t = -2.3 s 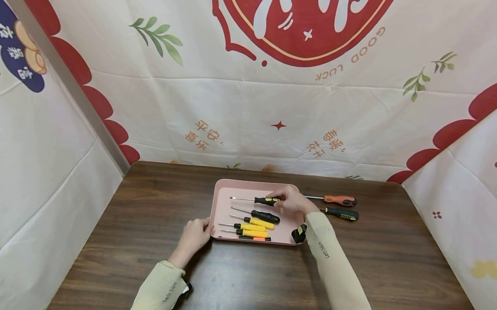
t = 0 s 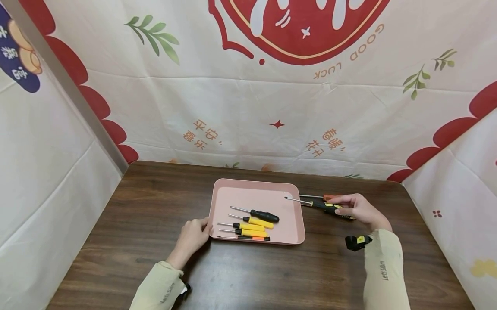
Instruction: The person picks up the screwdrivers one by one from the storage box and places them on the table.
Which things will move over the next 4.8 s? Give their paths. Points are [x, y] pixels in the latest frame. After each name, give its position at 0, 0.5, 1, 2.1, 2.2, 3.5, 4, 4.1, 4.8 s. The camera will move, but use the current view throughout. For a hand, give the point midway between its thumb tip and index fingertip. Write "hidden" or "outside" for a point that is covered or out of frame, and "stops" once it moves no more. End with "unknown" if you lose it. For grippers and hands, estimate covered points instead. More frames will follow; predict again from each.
black screwdriver with yellow patches: [318, 205] [332, 211] [336, 216] [329, 223] [329, 223] [327, 220] stops
right hand: [339, 207] [352, 214] [357, 219] [350, 225] [349, 226] [347, 223] [347, 224] [347, 223] [347, 220]

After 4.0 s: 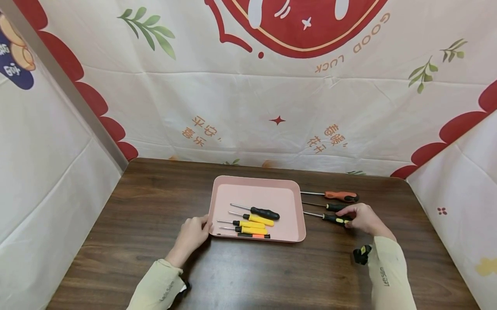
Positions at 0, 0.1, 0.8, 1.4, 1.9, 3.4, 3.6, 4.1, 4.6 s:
right hand: [349, 222] [350, 221] [349, 218] [323, 194] [294, 193] [270, 211] stops

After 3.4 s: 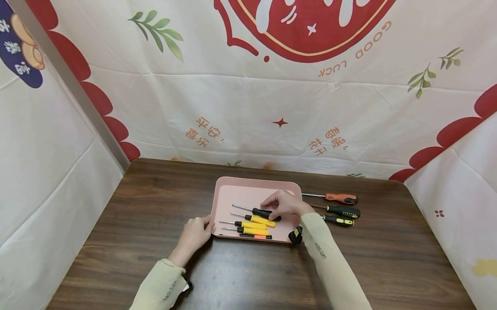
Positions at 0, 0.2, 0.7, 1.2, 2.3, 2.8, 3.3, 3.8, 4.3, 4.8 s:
all-black handled screwdriver: [258, 212] [258, 212] [258, 212] [259, 211] [263, 208] [268, 204] [277, 202] [291, 202] [308, 207] [324, 215]
right hand: [272, 212] [273, 214] [274, 215] [276, 213] [281, 209] [286, 205] [296, 204] [311, 204] [329, 210] [345, 218]

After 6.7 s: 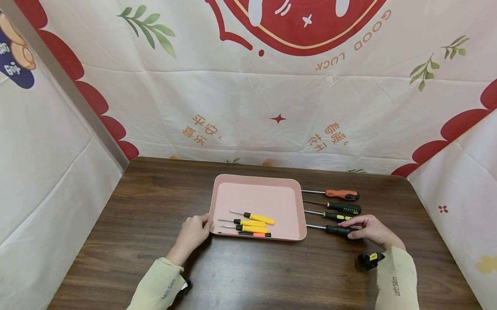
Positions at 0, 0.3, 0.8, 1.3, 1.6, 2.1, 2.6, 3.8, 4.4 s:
all-black handled screwdriver: [332, 229] [332, 230] [330, 230] [330, 229] [331, 229] [327, 231] [342, 234] stops
right hand: [352, 231] [351, 233] [350, 233] [350, 231] [351, 231] [353, 231] [352, 224] [312, 207] [314, 208]

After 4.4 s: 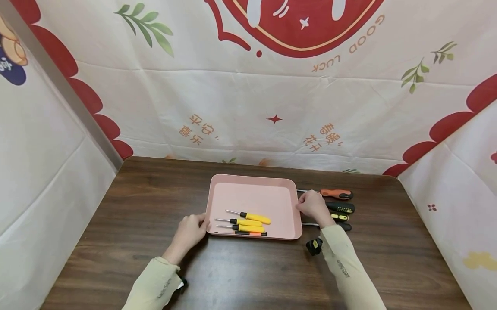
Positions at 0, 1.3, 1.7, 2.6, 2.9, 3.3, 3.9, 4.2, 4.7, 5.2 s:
small yellow screwdriver: [250, 216] [250, 216] [250, 216] [254, 217] [254, 217] [253, 217] [252, 213] [251, 211] [250, 206] [247, 201]
left hand: [217, 217] [231, 202] [249, 202] [262, 213] [262, 214] [261, 215] [260, 213] [258, 215] [261, 207] [258, 203]

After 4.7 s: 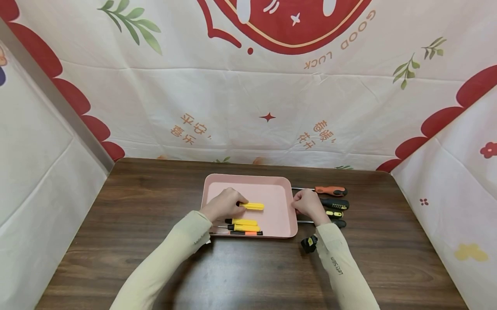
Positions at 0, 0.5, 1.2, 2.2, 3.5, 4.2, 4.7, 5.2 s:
small yellow screwdriver: [245, 206] [242, 201] [229, 197] [198, 188] [179, 188] [183, 190] stops
left hand: [255, 206] [252, 202] [240, 198] [208, 189] [191, 189] [194, 191] stops

